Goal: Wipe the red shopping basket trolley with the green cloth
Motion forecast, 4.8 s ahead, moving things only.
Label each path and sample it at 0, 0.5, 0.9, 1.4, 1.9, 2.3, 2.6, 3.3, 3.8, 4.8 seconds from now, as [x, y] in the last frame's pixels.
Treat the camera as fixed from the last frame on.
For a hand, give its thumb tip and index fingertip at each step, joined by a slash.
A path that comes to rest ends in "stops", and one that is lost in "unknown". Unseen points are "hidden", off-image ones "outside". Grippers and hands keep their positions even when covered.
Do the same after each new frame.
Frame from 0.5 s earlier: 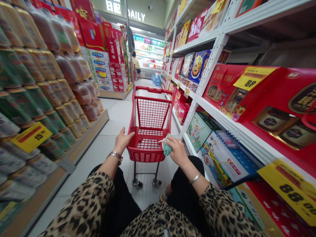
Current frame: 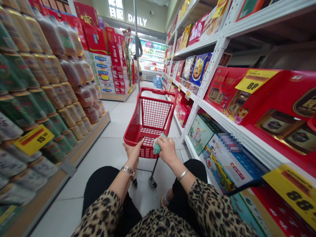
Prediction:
green cloth: [158, 145] [148, 146] [150, 144] [166, 127] [176, 117] [175, 123] [166, 133] [132, 169] [141, 170] [174, 145]
right hand: [161, 147]/[156, 144] [151, 149]/[144, 145] [153, 145]/[146, 142] [169, 128]/[162, 125] [179, 118]/[173, 115] [177, 127]/[172, 120] [171, 138]/[165, 130] [129, 181]/[123, 178] [140, 179]/[133, 179] [177, 148]/[170, 147]

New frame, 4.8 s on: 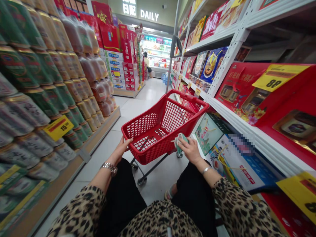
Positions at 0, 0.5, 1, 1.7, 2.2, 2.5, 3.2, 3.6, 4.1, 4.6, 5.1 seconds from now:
red shopping basket trolley: [161, 130] [158, 132] [155, 131] [151, 129] [151, 129] [151, 128] [155, 123] [155, 123] [152, 124] [151, 127] [150, 126]
green cloth: [180, 142] [160, 150] [186, 134] [160, 134] [187, 116] [186, 115] [158, 126] [174, 120] [198, 110] [191, 117] [172, 133]
left hand: [132, 138]/[130, 134] [128, 138]/[127, 135] [127, 137]/[126, 134] [121, 135]/[120, 135] unknown
right hand: [183, 145]/[176, 144] [162, 153]/[155, 154] [189, 136]/[183, 133] [161, 137]/[155, 133] [190, 118]/[184, 115] [186, 115]/[185, 114] [160, 128]/[157, 126] [177, 121]/[172, 120] [203, 111]/[198, 108] [195, 120]/[190, 113] [173, 135]/[168, 132]

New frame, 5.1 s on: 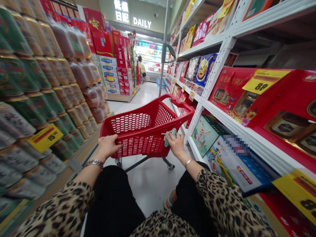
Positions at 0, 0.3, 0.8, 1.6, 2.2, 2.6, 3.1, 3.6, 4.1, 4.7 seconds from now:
red shopping basket trolley: [146, 132] [146, 132] [146, 132] [147, 132] [149, 132] [149, 132] [147, 133] [144, 132] [141, 135] [138, 133]
green cloth: [169, 137] [167, 143] [157, 142] [155, 148] [149, 156] [154, 154] [163, 153] [145, 135] [170, 124] [179, 120]
left hand: [121, 144]/[117, 144] [120, 145]/[117, 144] [120, 146]/[117, 146] [121, 147]/[117, 147] [123, 147]/[120, 146] [122, 148]/[117, 148] [122, 148]/[118, 147] [120, 148]/[115, 149] [118, 146]/[111, 148] [112, 140]/[107, 143]
right hand: [170, 140]/[165, 137] [168, 145]/[164, 143] [159, 144]/[153, 140] [157, 151]/[152, 150] [151, 158]/[145, 158] [153, 159]/[150, 158] [165, 156]/[160, 154] [145, 136]/[142, 135] [172, 126]/[168, 125] [182, 120]/[181, 119]

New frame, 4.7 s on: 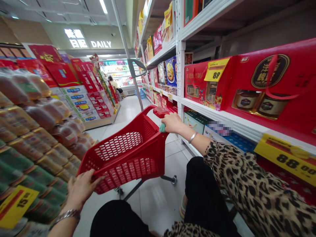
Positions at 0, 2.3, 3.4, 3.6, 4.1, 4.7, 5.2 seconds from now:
red shopping basket trolley: [128, 155] [143, 146] [138, 149] [138, 147] [135, 148] [131, 149] [136, 149]
green cloth: [162, 127] [146, 150] [170, 131] [169, 130] [153, 146] [139, 155] [167, 127]
left hand: [101, 175]/[95, 180] [131, 156]/[128, 153] [122, 161]/[109, 156] [121, 160]/[98, 152] [116, 158]/[110, 156] [114, 160]/[107, 159] [116, 160]/[109, 159]
right hand: [164, 126]/[164, 126] [151, 151]/[142, 148] [177, 132]/[168, 128] [177, 133]/[168, 128] [159, 148]/[150, 143] [141, 155]/[131, 153] [172, 127]/[164, 123]

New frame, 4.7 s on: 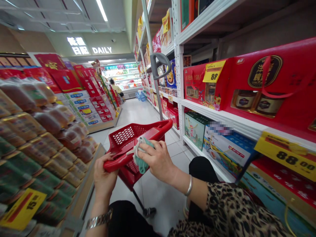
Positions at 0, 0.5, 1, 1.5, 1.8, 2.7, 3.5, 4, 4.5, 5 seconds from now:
red shopping basket trolley: [134, 150] [138, 151] [136, 153] [139, 151] [140, 149] [142, 140] [139, 148] [137, 152] [131, 159] [134, 156]
green cloth: [142, 155] [168, 128] [133, 145] [157, 127] [168, 122] [163, 121] [164, 127] [162, 133] [151, 149] [130, 161]
left hand: [118, 162]/[112, 161] [120, 161]/[114, 161] [118, 163]/[114, 162] [117, 163]/[113, 163] [119, 160]/[114, 159] [117, 145]/[117, 145] [110, 154]/[110, 156] [108, 158]/[109, 159] [99, 165]/[101, 165] [103, 163]/[106, 163]
right hand: [144, 156]/[134, 154] [173, 128]/[165, 124] [132, 146]/[129, 148] [162, 127]/[155, 128] [171, 121]/[166, 121] [166, 121]/[162, 120] [168, 127]/[162, 125] [166, 131]/[160, 130] [159, 148]/[149, 143] [132, 168]/[124, 169]

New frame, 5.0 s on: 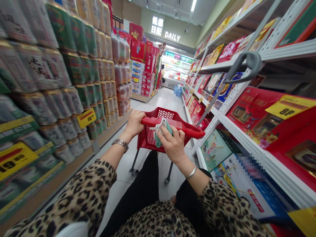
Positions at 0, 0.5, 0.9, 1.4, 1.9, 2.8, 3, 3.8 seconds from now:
red shopping basket trolley: [163, 130] [162, 130] [163, 128] [160, 128] [157, 127] [161, 123] [163, 123] [169, 130]
green cloth: [162, 132] [191, 136] [201, 132] [187, 125] [181, 133] [166, 135] [164, 140] [171, 137]
left hand: [143, 120]/[145, 122] [141, 119]/[143, 119] [141, 118]/[143, 118] [138, 117]/[141, 114] [171, 135]/[179, 117] [156, 129]/[157, 127] [153, 131]/[153, 128] [148, 132]/[150, 133]
right hand: [161, 137]/[154, 134] [196, 140]/[187, 130] [205, 136]/[199, 126] [190, 129]/[182, 125] [185, 137]/[178, 134] [165, 137]/[160, 130] [164, 141]/[158, 136] [173, 139]/[169, 127]

